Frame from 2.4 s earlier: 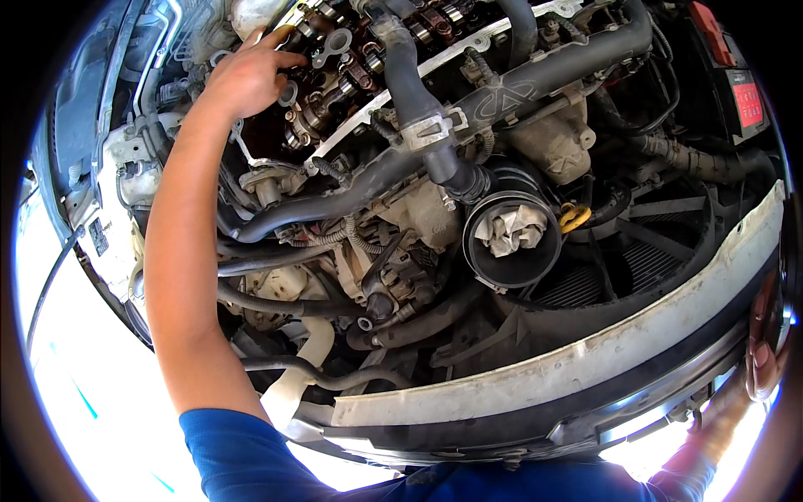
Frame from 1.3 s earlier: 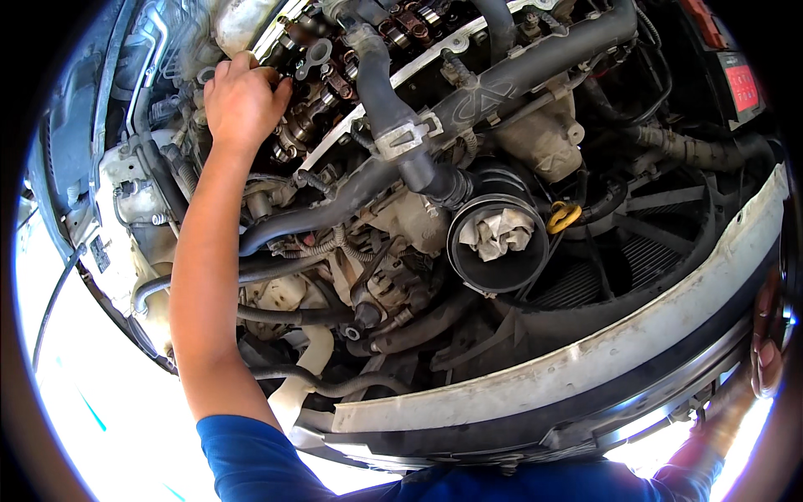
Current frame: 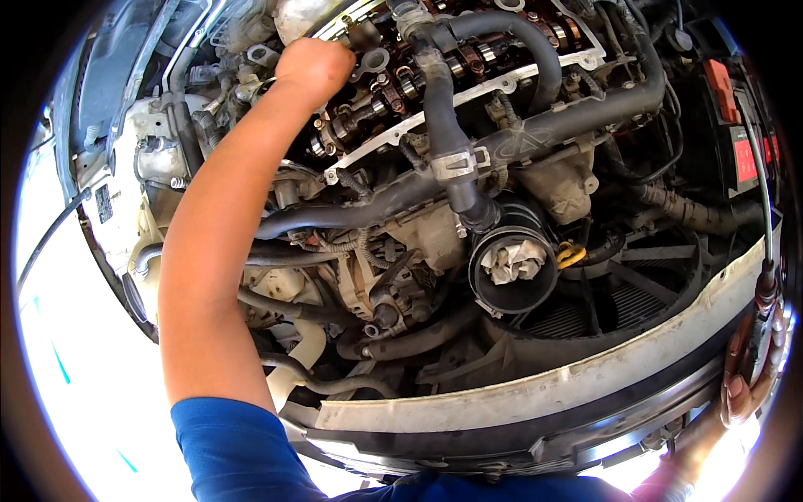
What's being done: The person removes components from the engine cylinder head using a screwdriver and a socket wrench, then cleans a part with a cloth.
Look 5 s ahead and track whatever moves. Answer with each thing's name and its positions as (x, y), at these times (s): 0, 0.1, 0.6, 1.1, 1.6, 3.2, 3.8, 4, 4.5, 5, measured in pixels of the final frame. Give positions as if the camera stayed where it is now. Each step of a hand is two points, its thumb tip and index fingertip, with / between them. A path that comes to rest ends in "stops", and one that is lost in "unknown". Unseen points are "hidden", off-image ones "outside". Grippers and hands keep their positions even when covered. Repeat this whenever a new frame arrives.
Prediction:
red and black screwdriver: (767, 276) (769, 281) (769, 322) (764, 345) (763, 349) (747, 358) (752, 354) (756, 352) (758, 347) (761, 343)
left hand: (336, 64)/(335, 69) (334, 63)/(332, 69) (324, 66)/(337, 58) (314, 72)/(334, 56) (310, 74)/(332, 59) (332, 85)/(323, 81) (332, 82)/(320, 84) (333, 83)/(322, 84) (336, 80)/(322, 85) (337, 82)/(325, 76)
right hand: (737, 388)/(771, 309) (737, 389)/(770, 313) (731, 400)/(753, 346) (711, 412)/(735, 363) (695, 415)/(720, 367) (675, 410)/(701, 373) (672, 409)/(700, 371) (671, 408)/(700, 369) (670, 407)/(702, 369) (679, 408)/(712, 366)

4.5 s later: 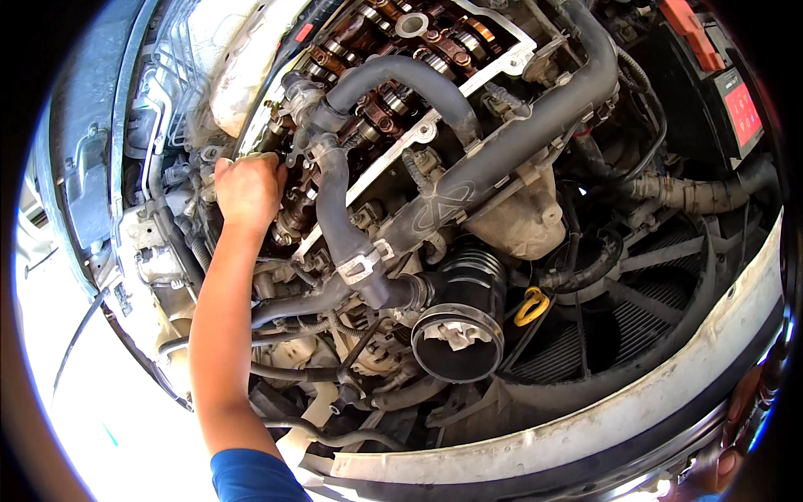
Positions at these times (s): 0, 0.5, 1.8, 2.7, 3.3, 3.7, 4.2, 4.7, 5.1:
red and black screwdriver: hidden hidden (652, 401) (221, 133) (219, 155) (203, 152) (226, 149) (233, 148) hidden
left hand: (280, 167)/(269, 175) (281, 168)/(270, 165) (289, 153)/(276, 145) (277, 178)/(266, 173) (269, 177)/(258, 173) (268, 176)/(250, 172) (277, 174)/(264, 169) (200, 140)/(205, 147) (216, 129)/(214, 131)
right hand: (671, 439)/(716, 382) (681, 439)/(727, 378) (673, 483)/(738, 400) (166, 147)/(177, 118) (192, 145)/(201, 131) (243, 166)/(248, 159) (289, 173)/(289, 163) (291, 164)/(298, 150) (292, 155)/(295, 146)

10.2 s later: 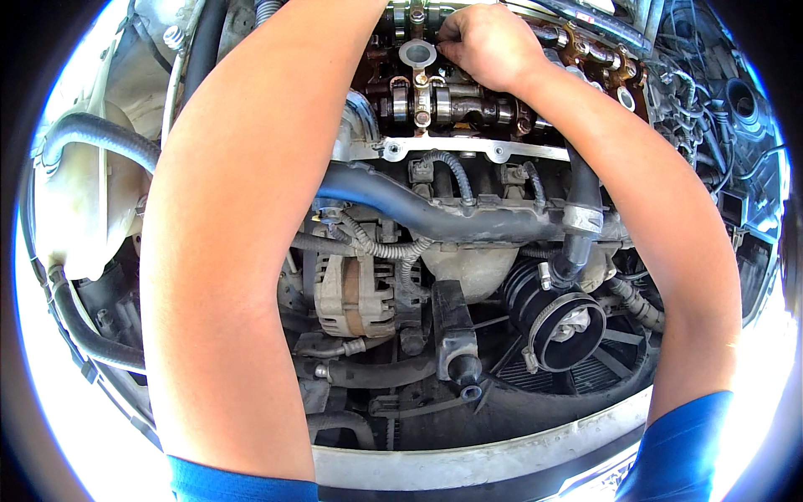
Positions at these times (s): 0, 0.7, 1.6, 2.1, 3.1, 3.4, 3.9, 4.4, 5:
right hand: (447, 50)/(458, 50) (451, 47)/(455, 47) (452, 47)/(456, 47) (447, 48)/(448, 45) (448, 50)/(436, 37) (448, 51)/(441, 37) (449, 51)/(439, 39) (459, 46)/(447, 45) (459, 45)/(442, 33)

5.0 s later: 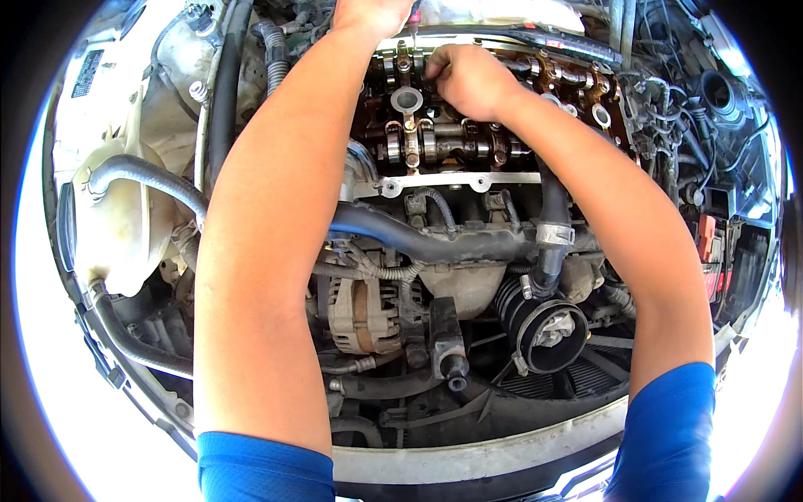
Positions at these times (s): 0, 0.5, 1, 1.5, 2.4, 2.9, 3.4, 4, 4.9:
red and black screwdriver: (414, 24) (410, 21) (411, 20) (397, 17) (386, 14) hidden hidden hidden (404, 19)
left hand: outside outside outside outside outside outside outside outside (403, 31)/(406, 25)
right hand: (444, 85)/(429, 74) (414, 53)/(424, 61) (435, 46)/(440, 62) (422, 26)/(430, 61) (424, 20)/(420, 55) (434, 23)/(437, 62) (429, 24)/(439, 56) (423, 23)/(427, 59) (429, 12)/(419, 46)

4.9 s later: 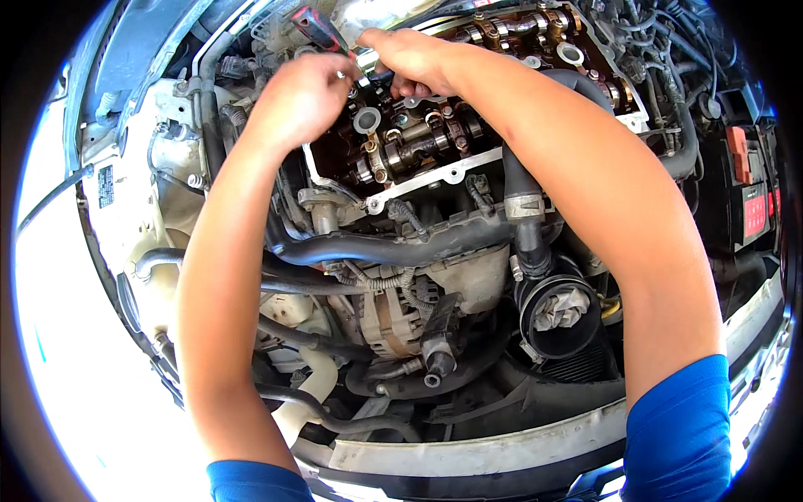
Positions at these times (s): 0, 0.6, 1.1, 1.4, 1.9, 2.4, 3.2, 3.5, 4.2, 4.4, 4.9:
red and black screwdriver: (344, 49) (347, 45) (338, 35) (331, 32) (343, 43) (343, 43) (343, 43) (343, 43) hidden hidden hidden
small dark metal engine part: hidden hidden hidden hidden hidden hidden (668, 449) (588, 452) (645, 440) (620, 450) (605, 412)
left hand: (339, 67)/(344, 57) (338, 118)/(377, 87) (356, 95)/(367, 86) (351, 88)/(370, 87) (336, 95)/(385, 76) (317, 95)/(374, 77) outside outside unknown
right hand: (353, 38)/(368, 69) (343, 23)/(365, 79) (341, 23)/(356, 74) (336, 26)/(359, 68) (620, 44)/(609, 39) unknown

